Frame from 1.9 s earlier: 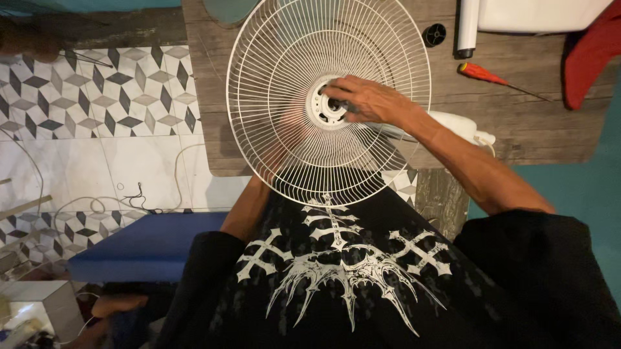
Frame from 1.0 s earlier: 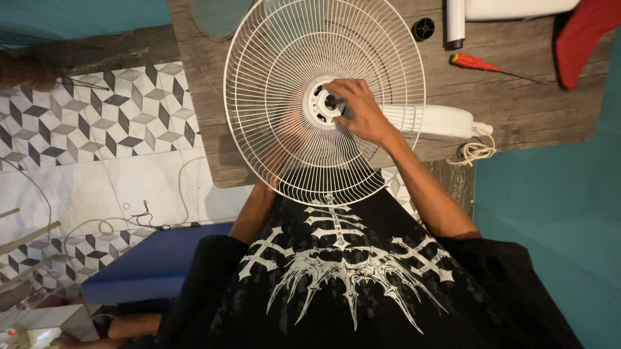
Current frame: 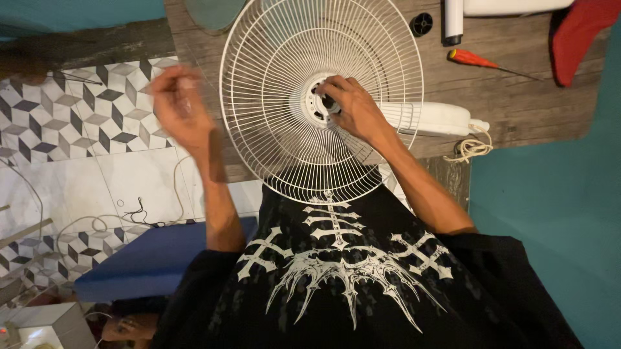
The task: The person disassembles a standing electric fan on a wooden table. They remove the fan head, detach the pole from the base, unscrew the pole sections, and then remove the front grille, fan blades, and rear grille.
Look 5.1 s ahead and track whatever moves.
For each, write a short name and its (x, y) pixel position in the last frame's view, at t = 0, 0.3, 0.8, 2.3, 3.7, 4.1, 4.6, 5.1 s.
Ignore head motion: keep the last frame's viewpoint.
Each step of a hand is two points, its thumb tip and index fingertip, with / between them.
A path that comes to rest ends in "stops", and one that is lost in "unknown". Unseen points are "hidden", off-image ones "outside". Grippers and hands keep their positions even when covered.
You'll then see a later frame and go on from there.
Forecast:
left hand: (206, 84)/(194, 72) (319, 122)/(315, 79) (320, 126)/(316, 85) (317, 125)/(300, 75) (331, 129)/(317, 71) (326, 132)/(312, 71) stops
right hand: (331, 120)/(318, 93) (328, 118)/(322, 89) (327, 117)/(334, 86) (328, 123)/(320, 86) (332, 115)/(323, 83) (323, 111)/(322, 81) (318, 106)/(322, 78) (320, 103)/(330, 77)

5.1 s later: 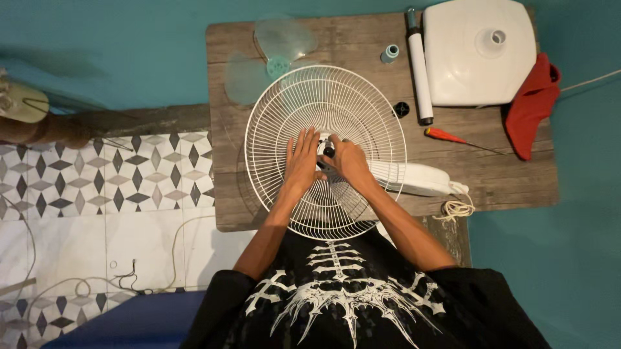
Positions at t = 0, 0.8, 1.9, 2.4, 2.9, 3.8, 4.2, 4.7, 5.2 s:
right hand: (321, 159)/(330, 139) (330, 176)/(317, 144) (331, 171)/(318, 151) (328, 168)/(322, 144) (320, 160)/(330, 140) (328, 170)/(320, 145) (326, 164)/(327, 140) (324, 164)/(333, 135) (330, 173)/(322, 144)

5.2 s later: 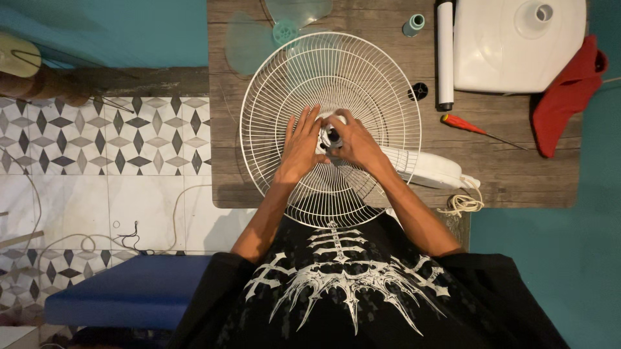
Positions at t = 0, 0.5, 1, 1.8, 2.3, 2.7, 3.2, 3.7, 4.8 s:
white plastic lock nut ring: (333, 134) (332, 135) (331, 135) (332, 136) (352, 124) (414, 69) (420, 62) (417, 66) (412, 75)
white fan motor head with neck: (392, 160) (392, 160) (391, 161) (391, 161) (389, 162) (388, 155) (379, 158) (377, 159) (374, 161)
left hand: (327, 166)/(322, 118) (327, 167)/(321, 119) (328, 168)/(320, 120) (328, 168)/(320, 120) (329, 166)/(323, 118) (330, 157)/(330, 124) (324, 158)/(324, 127) (322, 160)/(322, 129) (227, 104)/(223, 95)
right hand: (331, 156)/(324, 124) (330, 152)/(323, 124) (331, 154)/(325, 124) (331, 157)/(324, 129) (347, 142)/(343, 109) (404, 82)/(421, 57) (410, 67)/(430, 53) (412, 66)/(423, 62) (401, 131)/(407, 114)

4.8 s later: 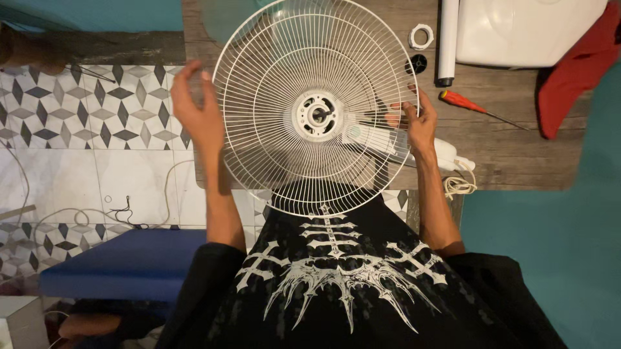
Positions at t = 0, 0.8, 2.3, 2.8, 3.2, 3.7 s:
white wire rear fan grille: (316, 109) (321, 99) (335, 43) (332, 12) (337, 3) (338, 1)
white fan motor head with neck: (374, 139) (374, 134) (360, 149) stops
left hand: (207, 76)/(202, 65) (265, 105)/(288, 89) (322, 132)/(299, 98) (326, 133)/(298, 99) (325, 100)/(307, 83) (270, 67)/(256, 60)
right hand: (404, 105)/(410, 86) (408, 94)/(414, 74) (423, 64)/(433, 44) (412, 57)/(425, 40) stops

